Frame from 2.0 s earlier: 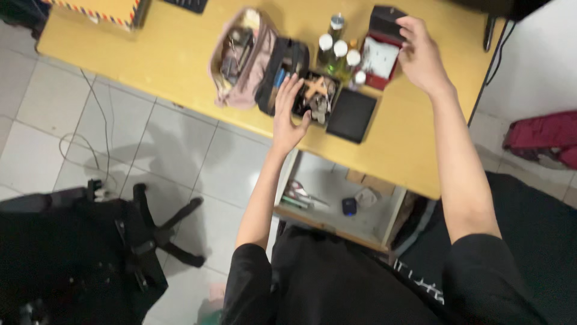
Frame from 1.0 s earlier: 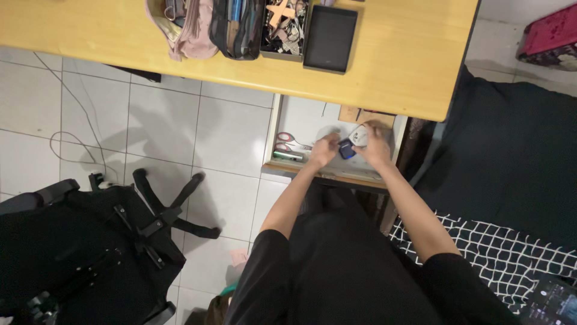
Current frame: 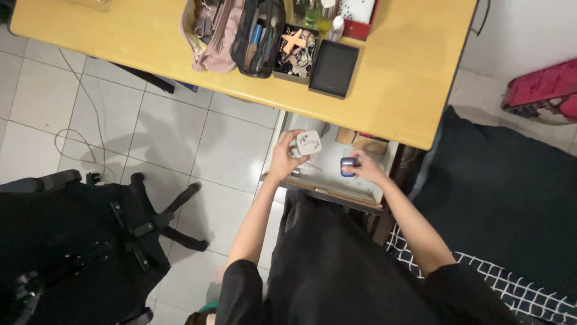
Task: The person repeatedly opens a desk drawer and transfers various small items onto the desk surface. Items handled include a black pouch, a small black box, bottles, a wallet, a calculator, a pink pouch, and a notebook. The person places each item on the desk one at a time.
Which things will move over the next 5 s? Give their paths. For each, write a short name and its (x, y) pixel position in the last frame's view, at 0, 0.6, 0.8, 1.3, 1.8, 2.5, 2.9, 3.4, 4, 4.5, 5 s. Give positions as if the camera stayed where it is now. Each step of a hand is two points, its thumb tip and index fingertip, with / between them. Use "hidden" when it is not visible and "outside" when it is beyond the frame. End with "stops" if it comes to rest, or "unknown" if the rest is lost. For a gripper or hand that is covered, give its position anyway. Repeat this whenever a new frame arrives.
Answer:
white square case: (308, 143) (378, 64) (385, 47) (389, 34) (380, 32) stops
small blue case: (349, 166) (408, 65) (408, 57) (402, 43) (398, 36) stops
scissors with red and grey handles: (302, 151) (302, 151) (302, 151) (302, 151) (302, 151) (307, 152) (311, 142) (309, 123) (342, 85) (286, 43) (213, 6)
left hand: (312, 157)/(304, 133) (368, 84)/(370, 56) (371, 60)/(378, 42) (378, 50)/(390, 24) (337, 86)/(342, 72) (295, 147)/(302, 138) (305, 145)/(305, 141) (308, 133)/(305, 128) (334, 112)/(332, 102) (284, 65)/(280, 59) (191, 1)/outside
right hand: (344, 169)/(349, 158) (410, 70)/(418, 61) (408, 62)/(417, 53) (402, 51)/(413, 41) (392, 90)/(395, 87) (323, 162)/(325, 155) (331, 142)/(332, 140) (313, 141)/(312, 134) (353, 105)/(348, 108) (292, 57)/(291, 56) (256, 32)/(255, 25)

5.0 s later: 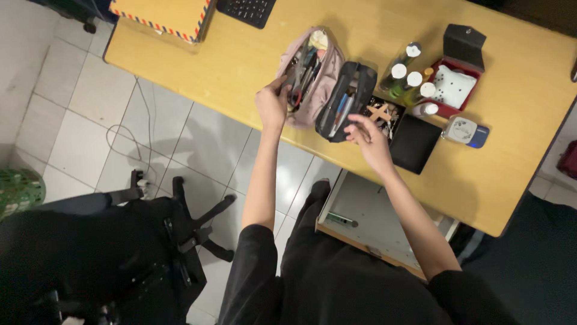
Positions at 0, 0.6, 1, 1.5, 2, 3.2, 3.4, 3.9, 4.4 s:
green utility knife: (342, 219) (342, 219) (342, 219) (355, 219) (359, 212) (354, 98) (352, 91) (352, 110) (352, 110)
left hand: (288, 87)/(283, 77) (319, 135)/(321, 126) (354, 227)/(360, 219) (349, 218)/(351, 212) (360, 224)/(363, 210) (356, 115)/(349, 89) (357, 108)/(349, 84) (330, 124)/(332, 117) (397, 223)/(405, 214)
right hand: (353, 130)/(350, 120) (387, 164)/(384, 158) (392, 233)/(390, 228) (362, 231)/(364, 223) (373, 241)/(371, 235) (399, 125)/(398, 120) (399, 122)/(397, 116) (389, 140)/(391, 137) (426, 233)/(423, 225)

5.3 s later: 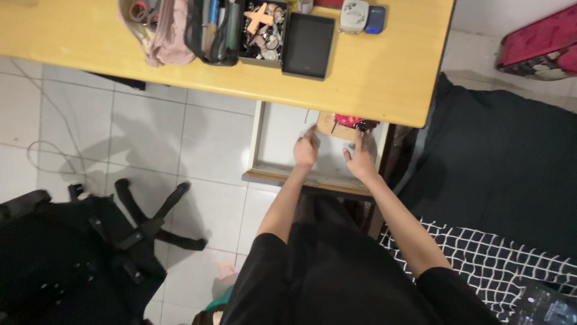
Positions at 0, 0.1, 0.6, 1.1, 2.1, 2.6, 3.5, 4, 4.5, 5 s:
brown envelope: (339, 128) (342, 129) (342, 141) (319, 161) (316, 151) stops
red patterned pouch: (348, 120) (348, 120) (348, 120) (348, 120) (324, 158) (327, 169) (288, 157) (298, 107) (324, 87) outside
left hand: (314, 137)/(315, 127) (315, 132)/(316, 124) (320, 135)/(316, 128) (297, 156)/(295, 154) (317, 153)/(309, 144) (336, 197)/(302, 137) (325, 162)/(273, 115) (315, 141)/(277, 72) (319, 104)/(313, 74) (320, 65)/(309, 40)
right hand: (345, 150)/(360, 127) (349, 153)/(362, 129) (353, 159)/(375, 142) (337, 171)/(343, 165) (339, 153)/(340, 150) (346, 156)/(335, 151) (305, 168)/(318, 120) (333, 105)/(331, 95) (345, 92)/(343, 75) (413, 16)/(420, 5)

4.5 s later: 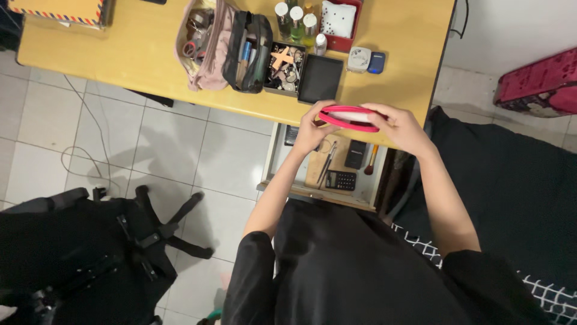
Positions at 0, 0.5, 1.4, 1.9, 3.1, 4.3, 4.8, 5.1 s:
red patterned pouch: (350, 118) (409, 41) (377, 21) stops
black leather wallet: (292, 136) (292, 136) (310, 134) (308, 138) (414, 71) (414, 50) stops
pair of thin black makeup brushes: (326, 164) (326, 164) (326, 164) (326, 164) (326, 164) (326, 164) (326, 155) (317, 149)
left hand: (341, 128)/(336, 103) (340, 95)/(332, 75) (293, 131)/(295, 125) (301, 141)/(285, 125) (394, 104)/(401, 76) (328, 156)/(326, 152) (331, 158)/(329, 155) (321, 154)/(320, 150)
right hand: (365, 121)/(363, 106) (420, 55)/(425, 47) (345, 148)/(336, 144) (321, 136)/(324, 132) (427, 76)/(429, 74) (338, 154)/(336, 153) (332, 153)/(331, 151) (369, 157)/(370, 159)

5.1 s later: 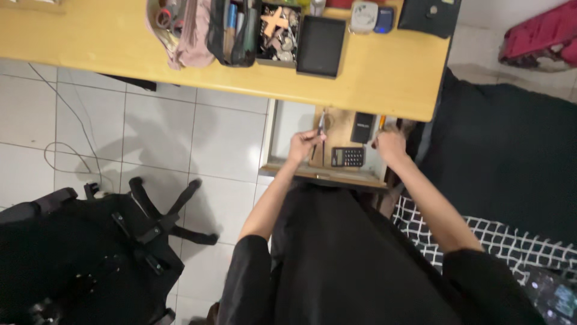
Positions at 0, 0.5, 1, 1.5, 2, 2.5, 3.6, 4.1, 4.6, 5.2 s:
pair of thin black makeup brushes: (320, 134) (323, 132) (312, 127) (322, 84) (319, 59) outside outside hidden hidden hidden
orange-handled makeup brush: (381, 125) (381, 133) (373, 157) (339, 83) (336, 68) (215, 3) outside hidden hidden hidden
left hand: (323, 139)/(322, 135) (327, 129)/(327, 124) (317, 122)/(318, 118) (328, 84)/(334, 76) (333, 68)/(336, 62) (237, 25)/(239, 25) outside (239, 84)/(237, 74) (323, 152)/(322, 145) (328, 156)/(327, 145)
right hand: (374, 142)/(376, 144) (376, 150)/(377, 150) (368, 169)/(363, 169) (349, 69)/(349, 70) (345, 59)/(344, 53) (242, 49)/(244, 18) outside (324, 79)/(320, 73) (353, 155)/(361, 143) (357, 162)/(357, 156)

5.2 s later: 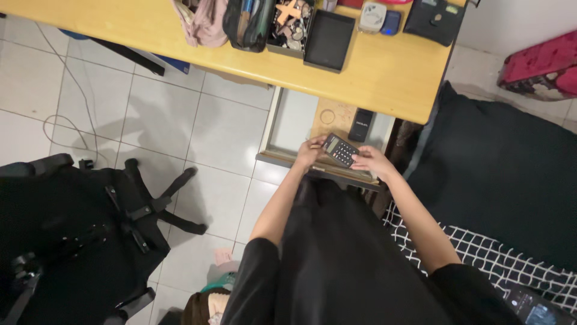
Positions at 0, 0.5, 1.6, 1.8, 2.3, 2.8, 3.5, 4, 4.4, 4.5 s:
black pocket calculator: (341, 150) (358, 119) (363, 43) (359, 41) (355, 33) stops
slim black box with white lettering: (362, 125) (362, 125) (362, 125) (362, 125) (362, 125) (355, 117) (349, 145) (368, 77) (373, 67) (374, 63)
left hand: (326, 148)/(326, 137) (348, 118)/(348, 94) (307, 71)/(316, 52) (314, 70)/(327, 61) (321, 82)/(333, 65) (346, 123)/(346, 114) (334, 153)/(341, 143) (364, 97)/(360, 77) (369, 90)/(363, 66) (369, 89)/(363, 64)
right hand: (354, 156)/(355, 151) (366, 119)/(361, 112) (379, 70)/(380, 67) (368, 67)/(372, 62) (380, 82)/(377, 92) (346, 125)/(370, 107) (352, 156)/(355, 144) (370, 91)/(368, 83) (375, 81)/(381, 78) (375, 78)/(383, 73)

